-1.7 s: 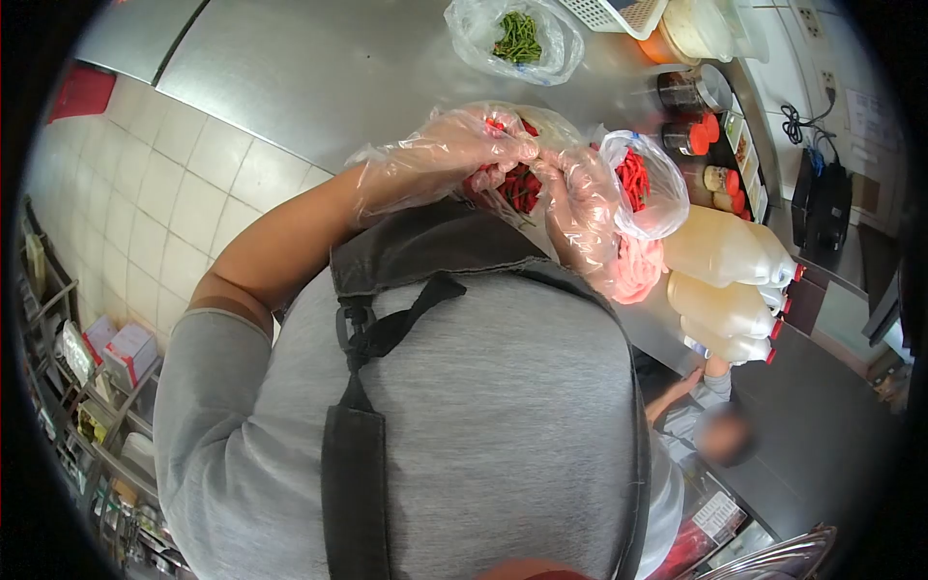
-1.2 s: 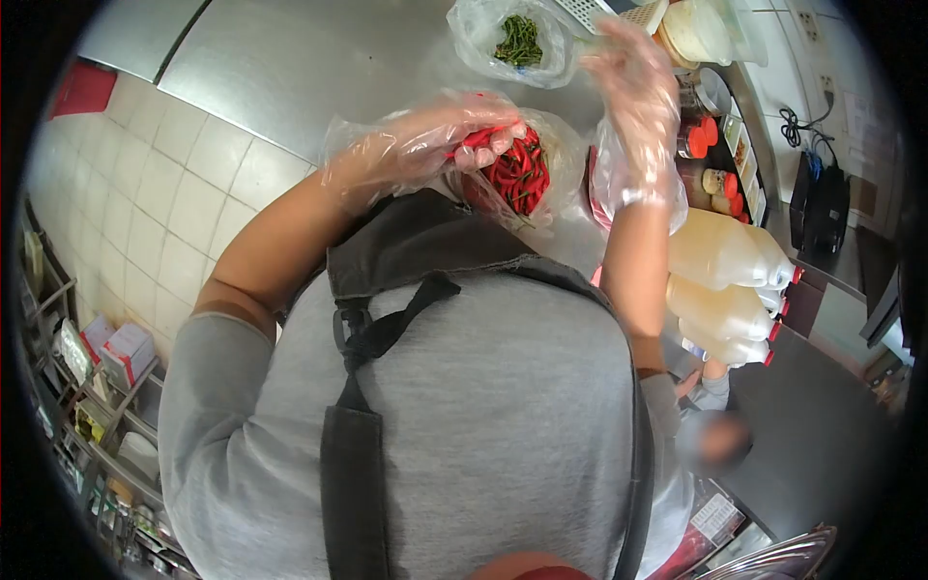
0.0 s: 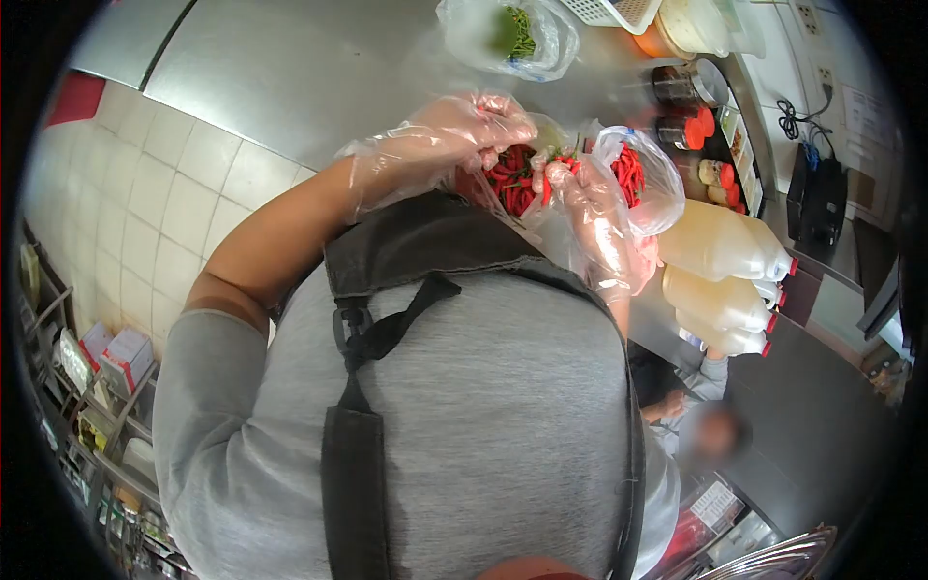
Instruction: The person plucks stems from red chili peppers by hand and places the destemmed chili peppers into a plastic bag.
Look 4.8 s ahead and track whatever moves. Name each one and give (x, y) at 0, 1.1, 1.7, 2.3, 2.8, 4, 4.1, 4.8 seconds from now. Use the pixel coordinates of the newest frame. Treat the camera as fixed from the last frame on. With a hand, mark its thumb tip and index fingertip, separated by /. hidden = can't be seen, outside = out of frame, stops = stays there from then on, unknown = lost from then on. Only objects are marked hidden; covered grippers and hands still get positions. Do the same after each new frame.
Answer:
small bunch of red chilies: (560, 168) (554, 149) (591, 187) (643, 207) (649, 232) (585, 154) (579, 154) (607, 131)
left hand: (529, 126)/(525, 136) (529, 117)/(528, 128) (561, 75)/(552, 88) (536, 16)/(531, 17) (684, 165)/(675, 161) (611, 134)/(595, 143) (606, 135)/(591, 146) (531, 37)/(525, 8)
right hand: (553, 162)/(541, 166) (538, 152)/(532, 128) (573, 180)/(565, 154) (627, 205)/(620, 188) (649, 232)/(628, 217) (579, 150)/(567, 139) (568, 152)/(564, 134) (622, 131)/(599, 114)

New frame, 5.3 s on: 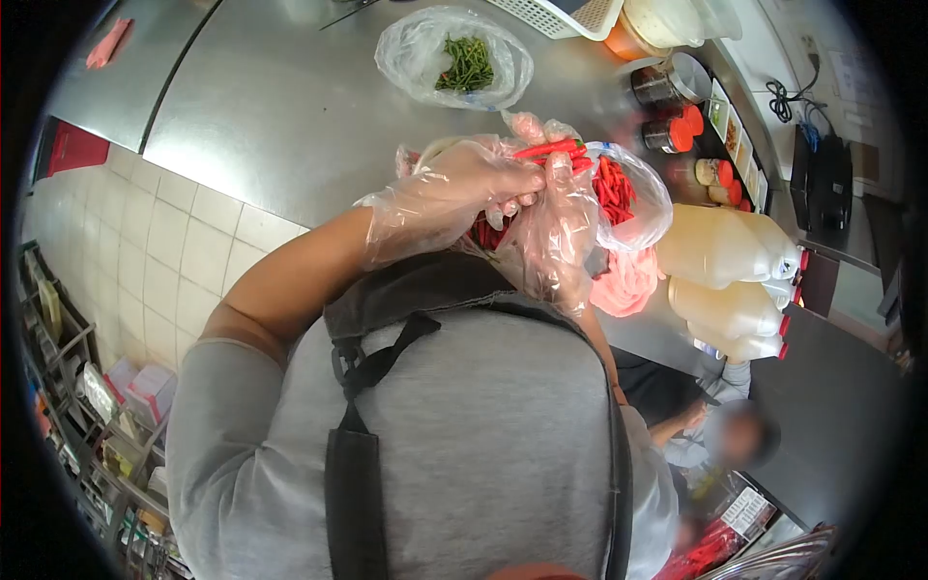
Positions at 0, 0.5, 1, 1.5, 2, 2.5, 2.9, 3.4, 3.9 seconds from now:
small bunch of red chilies: (554, 152) (613, 161) (599, 174) hidden hidden hidden hidden hidden hidden
handful of destemmed red chilies: hidden hidden hidden hidden hidden (496, 188) (503, 187) (494, 180) (443, 131)
left hand: (542, 176)/(538, 179) (541, 164)/(536, 163) (475, 77)/(477, 74) (466, 176)/(474, 144) (458, 158)/(465, 142) (504, 194)/(513, 171) (498, 194)/(497, 178) (490, 187)/(496, 168) (452, 140)/(459, 128)
right hand: (563, 145)/(551, 130) (627, 161)/(609, 140) (616, 189)/(618, 166) (526, 198)/(536, 167) (536, 183)/(535, 150) (515, 189)/(504, 168) (526, 183)/(531, 174) (535, 176)/(532, 165) (483, 185)/(465, 173)

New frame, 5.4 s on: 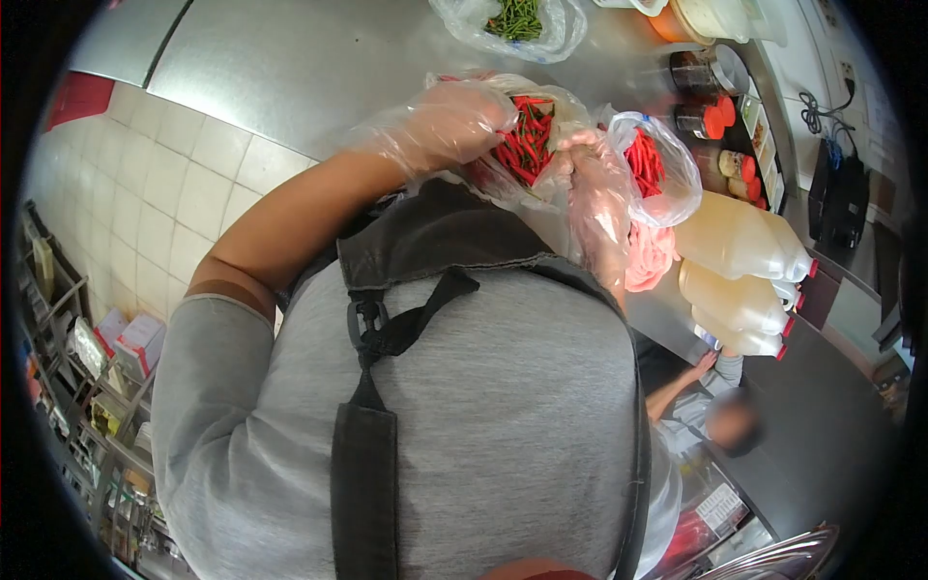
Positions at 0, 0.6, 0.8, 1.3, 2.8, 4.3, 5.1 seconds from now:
handful of destemmed red chilies: hidden hidden (504, 120) hidden (502, 100) (493, 136) (479, 120)
left hand: (507, 134)/(504, 119) (532, 150)/(513, 133) (524, 146)/(512, 139) (520, 78)/(508, 83) (526, 106)/(522, 104) (538, 114)/(543, 109) (527, 101)/(523, 103)
right hand: (576, 142)/(572, 132) (533, 154)/(525, 147) (553, 153)/(532, 149) outside (535, 129)/(526, 115) (565, 115)/(576, 97) (607, 117)/(606, 109)

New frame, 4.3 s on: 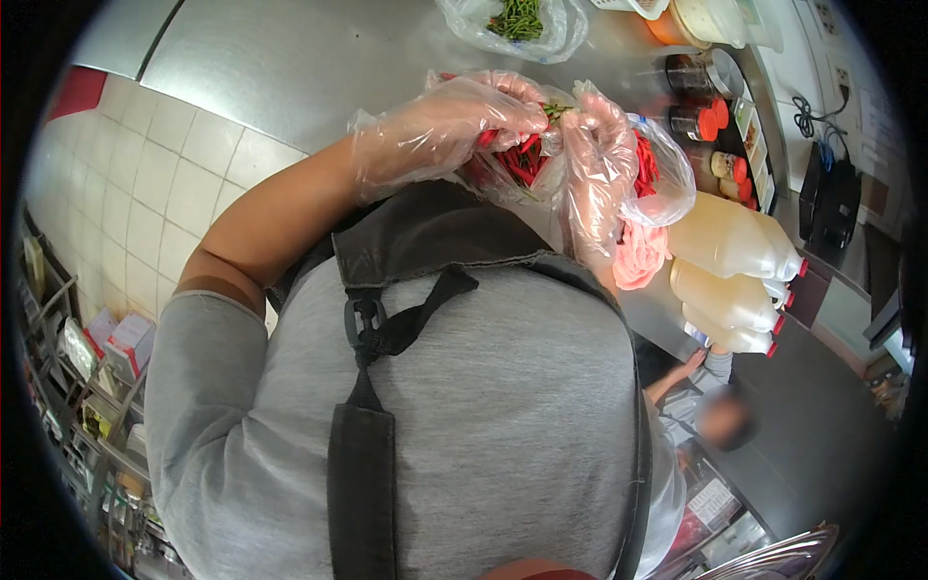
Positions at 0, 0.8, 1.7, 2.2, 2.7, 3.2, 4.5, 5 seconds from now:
handful of destemmed red chilies: (496, 135) (481, 118) (490, 139) (485, 114) (490, 109) (489, 130) (458, 82) (474, 99)
left hand: (543, 115)/(546, 109) (530, 101)/(525, 103) (541, 126)/(529, 127) (524, 112)/(528, 105) (534, 116)/(519, 125) (536, 111)/(523, 126) (488, 41)/(511, 52) (512, 68)/(516, 75)
right hand: (568, 116)/(579, 99) (608, 119)/(607, 111) (561, 140)/(567, 125) (553, 34)/(547, 3) (525, 75)/(515, 67) (569, 82)/(562, 74) (509, 127)/(513, 119) (519, 137)/(522, 125)

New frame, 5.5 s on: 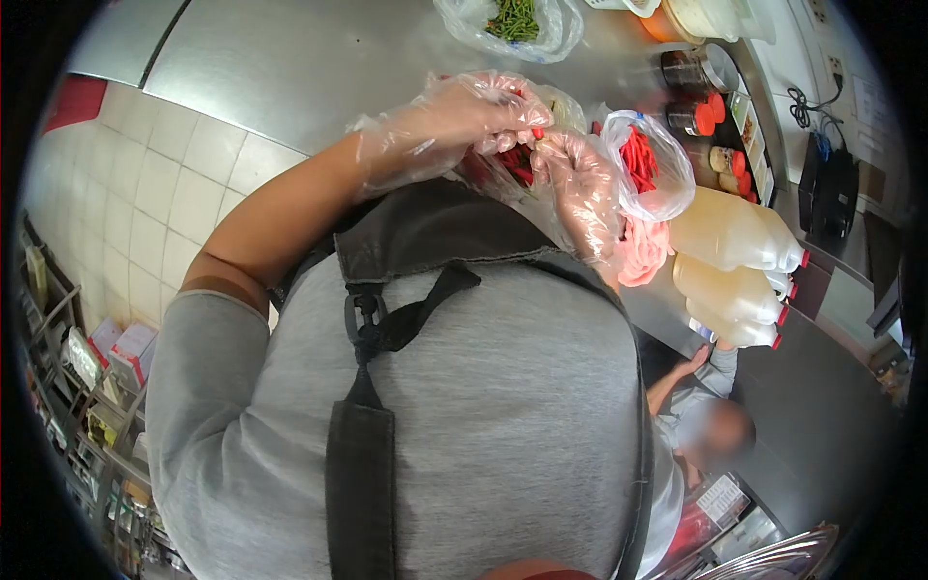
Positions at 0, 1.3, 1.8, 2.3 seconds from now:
handful of destemmed red chilies: (505, 116) (494, 85) (506, 102) (505, 89)
left hand: (546, 112)/(544, 121) (523, 93)/(524, 91) (535, 113)/(529, 116) (534, 102)/(526, 112)
right hand: (539, 149)/(533, 143) (552, 146)/(552, 137) (528, 150)/(526, 130) (544, 140)/(537, 134)

